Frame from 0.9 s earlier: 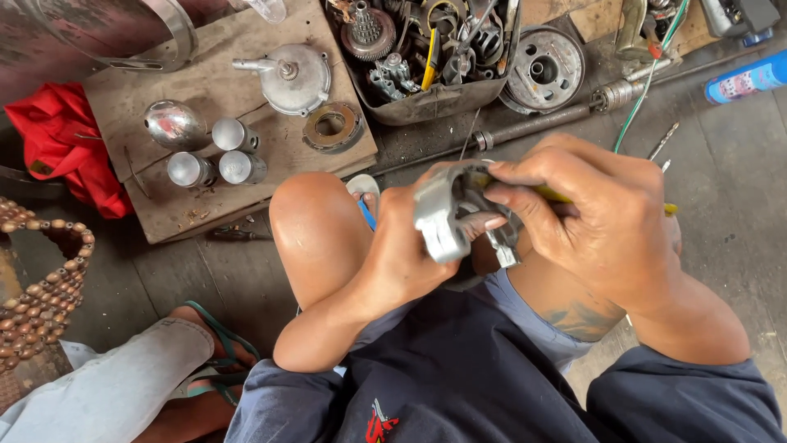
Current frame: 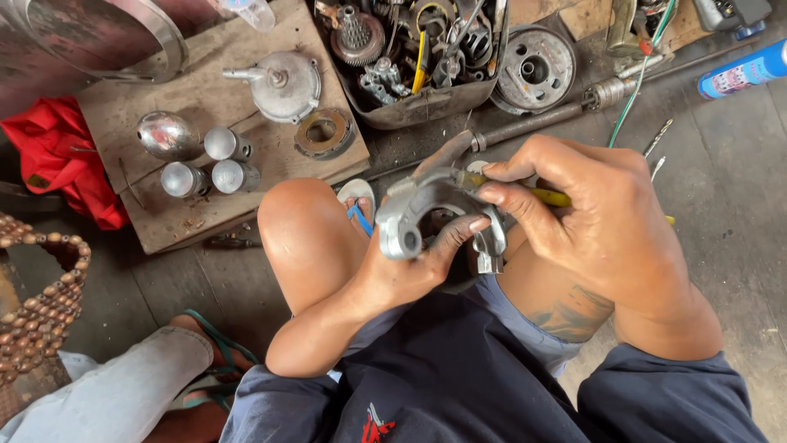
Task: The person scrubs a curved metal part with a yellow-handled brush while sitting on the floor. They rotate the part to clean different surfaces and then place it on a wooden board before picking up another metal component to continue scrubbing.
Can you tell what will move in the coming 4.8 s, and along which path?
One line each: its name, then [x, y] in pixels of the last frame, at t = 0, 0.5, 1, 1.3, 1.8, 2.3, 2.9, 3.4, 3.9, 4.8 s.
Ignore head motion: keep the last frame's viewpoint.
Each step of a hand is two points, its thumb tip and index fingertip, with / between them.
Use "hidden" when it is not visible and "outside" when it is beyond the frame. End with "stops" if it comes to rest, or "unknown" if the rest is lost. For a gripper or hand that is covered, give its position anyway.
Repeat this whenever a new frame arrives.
curved metal brake shoe: [428, 199] [431, 199] [433, 198] [430, 205] [435, 205] [433, 204] [433, 213] [420, 216] [431, 224] [472, 177]
yellow-handled brush: [548, 197] [544, 196] [538, 195] [536, 198] [541, 196] [541, 198] [536, 204] [573, 175] [550, 184] [613, 124]
left hand: [484, 220]/[483, 193] [487, 212]/[478, 173] [497, 220]/[487, 180] [493, 219]/[487, 191] [498, 221]/[477, 173] [496, 224]/[472, 170] [502, 231]/[481, 173] [471, 212]/[441, 148] [474, 239]/[452, 156] [458, 232]/[455, 214]
right hand: [484, 189]/[501, 184] [484, 188]/[507, 191] [486, 183]/[502, 187] [484, 188]/[498, 189] [481, 186]/[496, 183] [484, 196]/[501, 191] [482, 198]/[500, 191] [505, 214]/[535, 119] [500, 197]/[493, 139] [618, 135]/[631, 60]

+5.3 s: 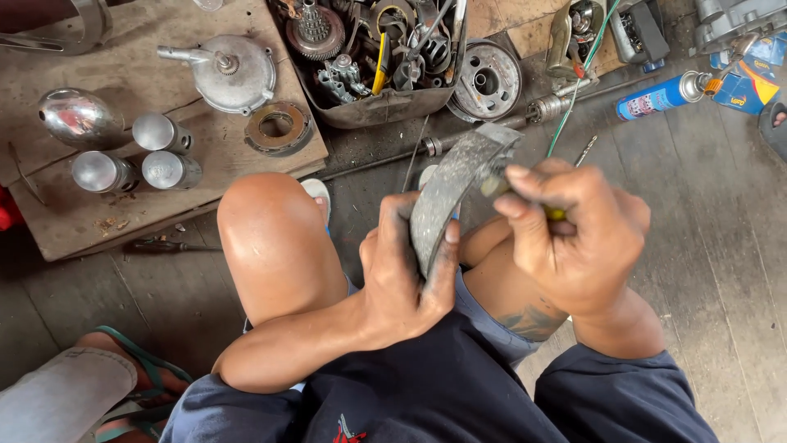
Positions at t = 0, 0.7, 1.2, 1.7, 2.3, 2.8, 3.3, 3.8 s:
curved metal brake shoe: [449, 182] [436, 176] [434, 177] [443, 180] [447, 178] [444, 185] [428, 204] [443, 239]
yellow-handled brush: [552, 212] [516, 223] [510, 228] [535, 220] [560, 198] [569, 174] [568, 194] [631, 150]
left hand: [450, 230]/[431, 215] [436, 224]/[421, 217] [435, 221]/[421, 214] [441, 231]/[425, 213] [446, 222]/[431, 217] [448, 216]/[441, 212] [433, 234]/[433, 212] [442, 272]/[442, 241]
right hand: [510, 192]/[534, 184] [480, 203]/[494, 192] [480, 196]/[487, 196] [496, 201]/[509, 197] [502, 190]/[518, 191] [508, 167]/[528, 163] [513, 184]/[526, 188] [582, 133]/[594, 133]

